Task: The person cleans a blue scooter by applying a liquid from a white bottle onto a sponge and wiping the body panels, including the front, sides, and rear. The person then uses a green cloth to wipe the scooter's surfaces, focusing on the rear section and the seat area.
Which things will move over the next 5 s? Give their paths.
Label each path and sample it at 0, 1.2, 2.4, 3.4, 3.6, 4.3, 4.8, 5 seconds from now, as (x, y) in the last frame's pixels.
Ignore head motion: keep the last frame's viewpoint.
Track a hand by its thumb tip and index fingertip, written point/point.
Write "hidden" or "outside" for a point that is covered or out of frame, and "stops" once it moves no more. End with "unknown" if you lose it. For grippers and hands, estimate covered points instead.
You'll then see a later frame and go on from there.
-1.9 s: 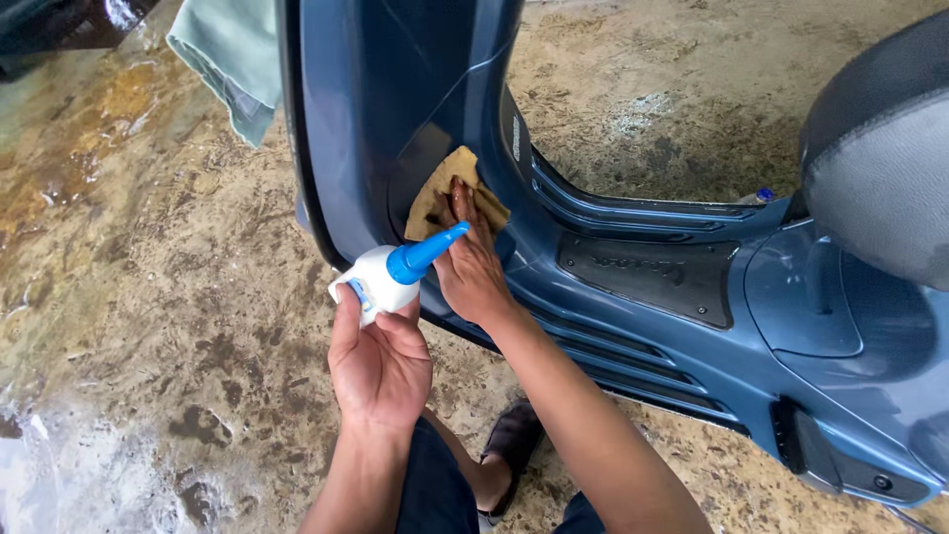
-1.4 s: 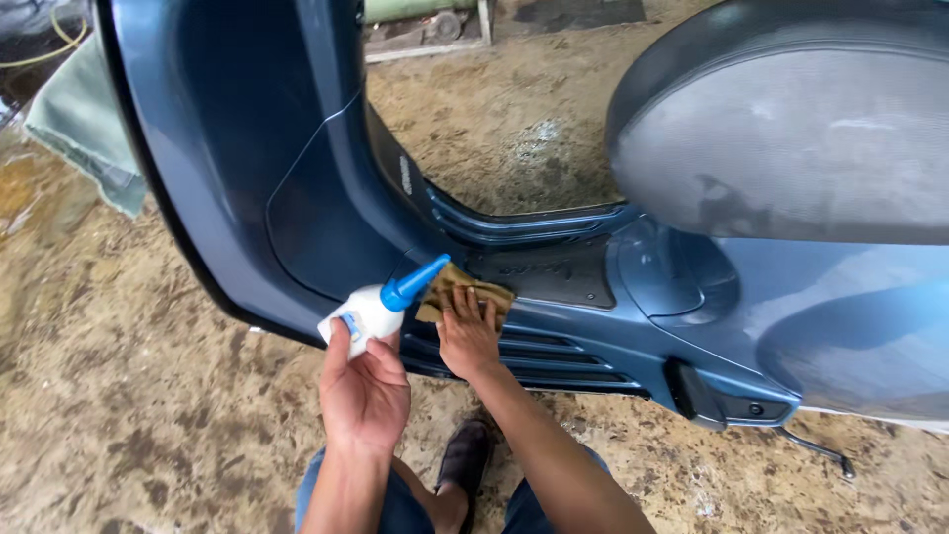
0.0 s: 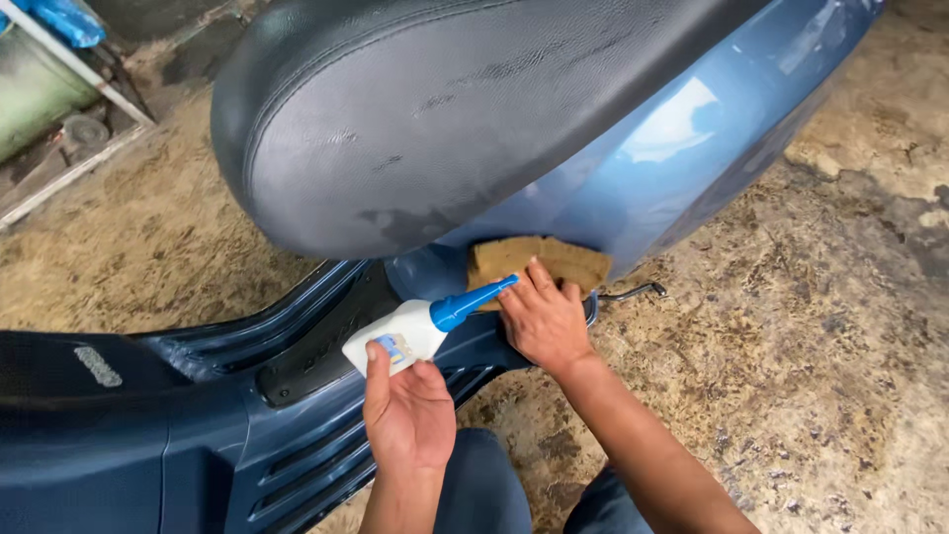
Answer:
white squeeze bottle with blue nozzle: (415, 329) (473, 313) (429, 365) (473, 335) (487, 326) (535, 329) (496, 389) (504, 369)
worn brown sponge: (537, 268) (643, 221) (562, 230) (555, 289) (704, 166) (675, 213) (792, 126) (625, 196)
left hand: (371, 344)/(389, 324) (480, 338)/(425, 323) (398, 398)/(404, 360) (446, 358)/(450, 326) (462, 349)/(466, 320) (510, 352)/(514, 331) (476, 417)/(477, 383) (481, 396)/(483, 363)
right hand: (510, 293)/(506, 260) (597, 263)/(649, 218) (544, 251)/(528, 205) (546, 322)/(530, 304) (655, 214)/(684, 186) (683, 208)/(672, 198) (736, 175)/(777, 136) (617, 242)/(603, 201)

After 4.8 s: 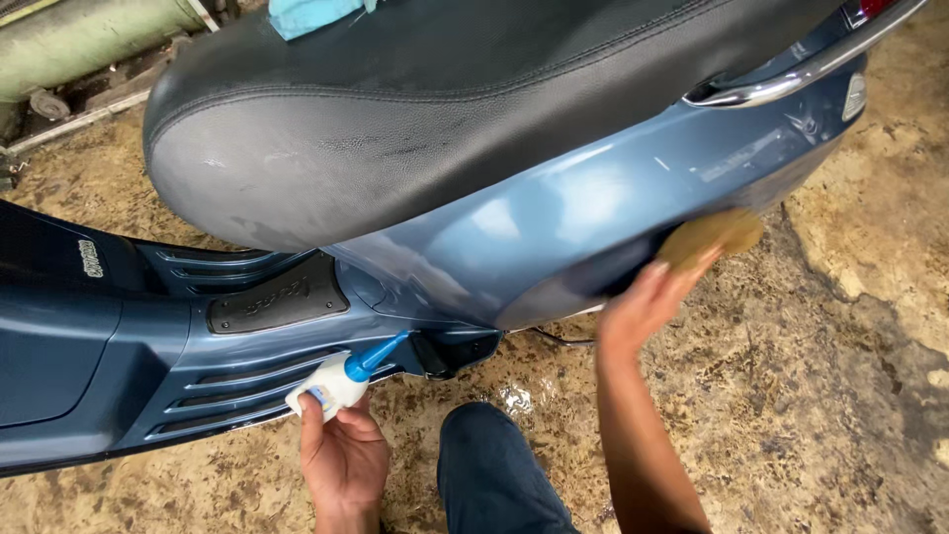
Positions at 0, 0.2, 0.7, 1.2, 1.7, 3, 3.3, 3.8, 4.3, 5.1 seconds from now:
white squeeze bottle with blue nozzle: (340, 380) (360, 365) (334, 331) (349, 302) (388, 295) (400, 329) (399, 338) (389, 338) stops
worn brown sponge: (707, 240) (506, 250) (593, 160) (675, 137) (695, 200) (523, 287) (528, 278) (538, 263) hidden hidden
left hand: (303, 396)/(328, 367) (320, 380)/(346, 353) (296, 336)/(322, 314) (310, 302)/(334, 285) (346, 296)/(369, 276) (368, 332)/(388, 320) (368, 342)/(379, 329) (358, 348)/(369, 334) stops
right hand: (638, 269)/(694, 245) (483, 291)/(483, 248) (547, 188)/(577, 142) (629, 176)/(668, 142) (606, 253)/(647, 216) (500, 292)/(499, 279) (504, 282)/(514, 259) (504, 279)/(528, 249) (478, 301)/(486, 281) (462, 301)/(461, 297)

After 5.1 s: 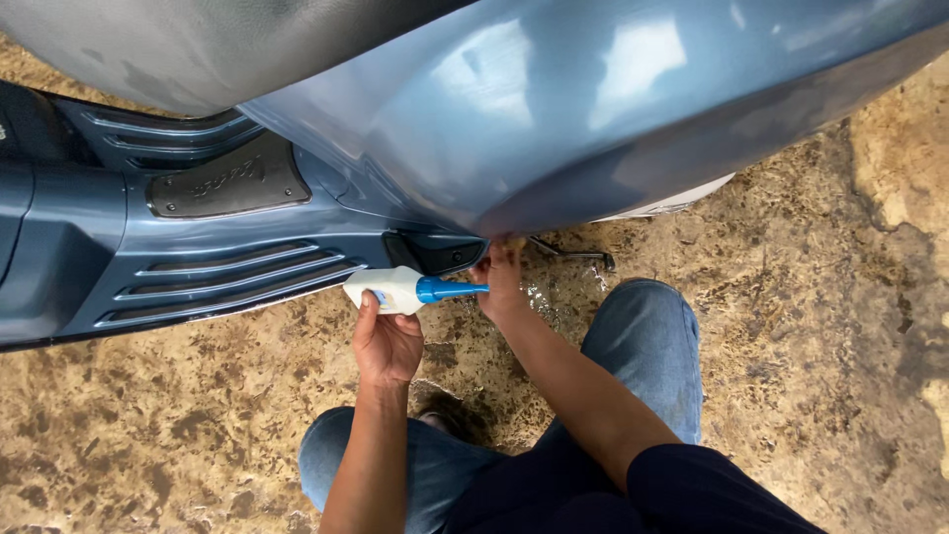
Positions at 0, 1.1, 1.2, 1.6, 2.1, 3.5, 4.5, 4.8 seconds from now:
white squeeze bottle with blue nozzle: (400, 289) (418, 297) (425, 296) (503, 310) (487, 309) (732, 265) (497, 225) (509, 219)
worn brown sponge: hidden (639, 207) (652, 193) (635, 211) (560, 238) (853, 215) (680, 211) outside
left hand: (366, 291)/(377, 275) (388, 294)/(402, 278) (396, 294)/(410, 278) (470, 303)/(485, 287) (456, 308)/(469, 291) (738, 310)/(651, 249) (436, 246)/(459, 204) (447, 239)/(478, 201)
right hand: (481, 240)/(481, 235) (642, 199)/(645, 192) (627, 202)/(641, 193) (621, 212)/(628, 200) (607, 225)/(567, 213) (791, 212)/(919, 180) (617, 245)/(639, 179) outside

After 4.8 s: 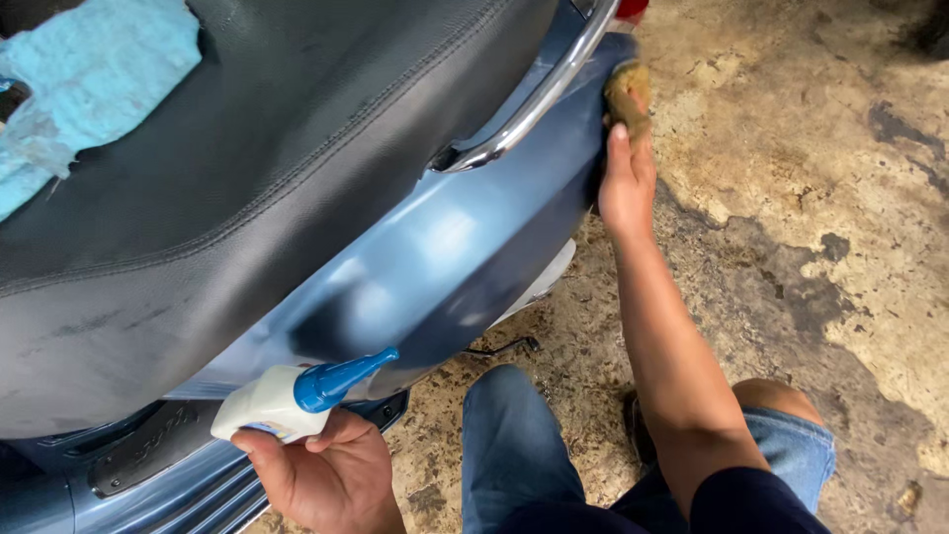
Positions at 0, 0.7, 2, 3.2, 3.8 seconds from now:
white squeeze bottle with blue nozzle: (289, 399) (358, 354) (570, 208) (573, 176) (599, 155)
worn brown sponge: (627, 101) (498, 185) (594, 80) (627, 163) (624, 150)
left hand: (235, 446)/(256, 401) (304, 386)/(335, 341) (539, 216)/(543, 202) (570, 188)/(541, 182) (607, 169)/(572, 165)
right hand: (587, 149)/(611, 104) (498, 218)/(480, 162) (585, 105)/(577, 93) (659, 123)/(624, 136) (656, 111)/(619, 123)

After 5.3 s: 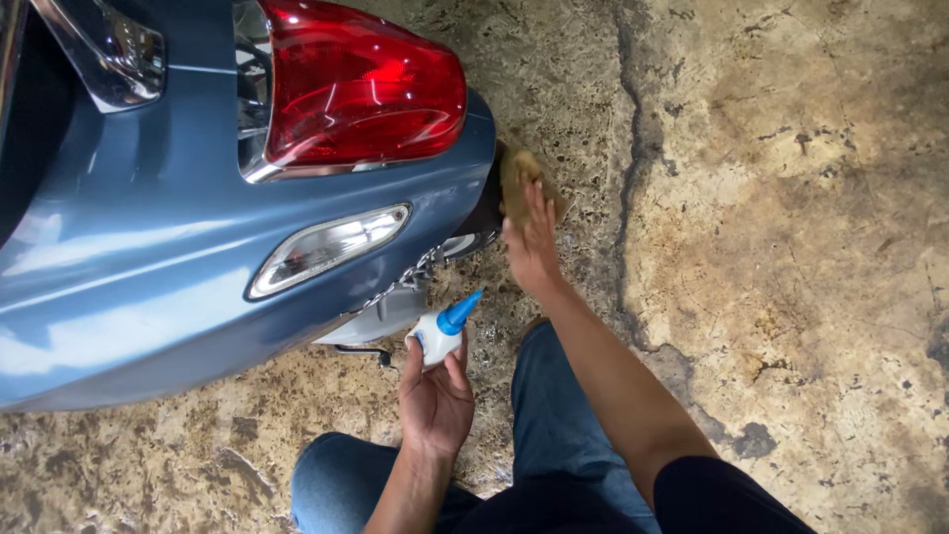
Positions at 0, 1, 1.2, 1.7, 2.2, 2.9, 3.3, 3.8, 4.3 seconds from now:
white squeeze bottle with blue nozzle: (440, 331) (555, 320) (568, 314) (576, 310) (555, 337) (375, 383) (368, 392) (282, 420) (230, 459)
worn brown sponge: (526, 185) (614, 198) (631, 202) (650, 198) (623, 145) (371, 179) (325, 174) (282, 126) (279, 106)
left hand: (408, 338)/(430, 319) (515, 320)/(539, 315) (526, 316)/(554, 314) (532, 311)/(565, 312) (511, 323)/(549, 316) (344, 377)/(383, 345) (322, 398)/(362, 365) (245, 442)/(265, 410) (198, 481)/(214, 447)
right hand: (506, 208)/(507, 172) (588, 218)/(582, 177) (607, 207)/(604, 176) (653, 210)/(647, 202) (590, 189)/(584, 153) (383, 257)/(380, 205) (317, 263)/(348, 226) (273, 195)/(330, 193) (245, 132)/(288, 111)

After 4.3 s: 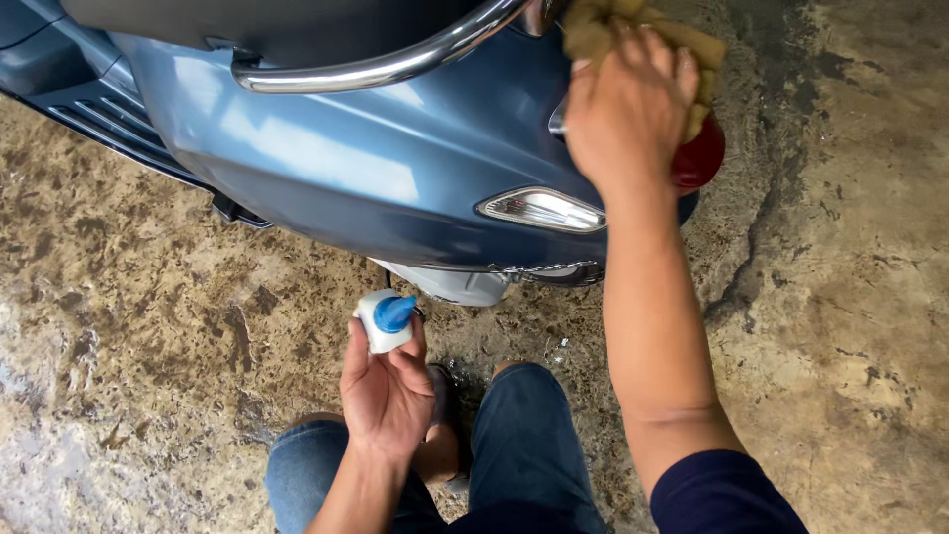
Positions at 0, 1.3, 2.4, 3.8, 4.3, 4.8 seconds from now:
white squeeze bottle with blue nozzle: (387, 317) (351, 300) (377, 322) hidden hidden hidden
worn brown sponge: (647, 53) (476, 285) (490, 337) hidden hidden hidden
left hand: (350, 320)/(381, 298) (321, 303)/(343, 289) (347, 318)/(366, 310) unknown
right hand: (611, 56)/(634, 61) (464, 288)/(472, 269) (514, 326)/(516, 316) unknown

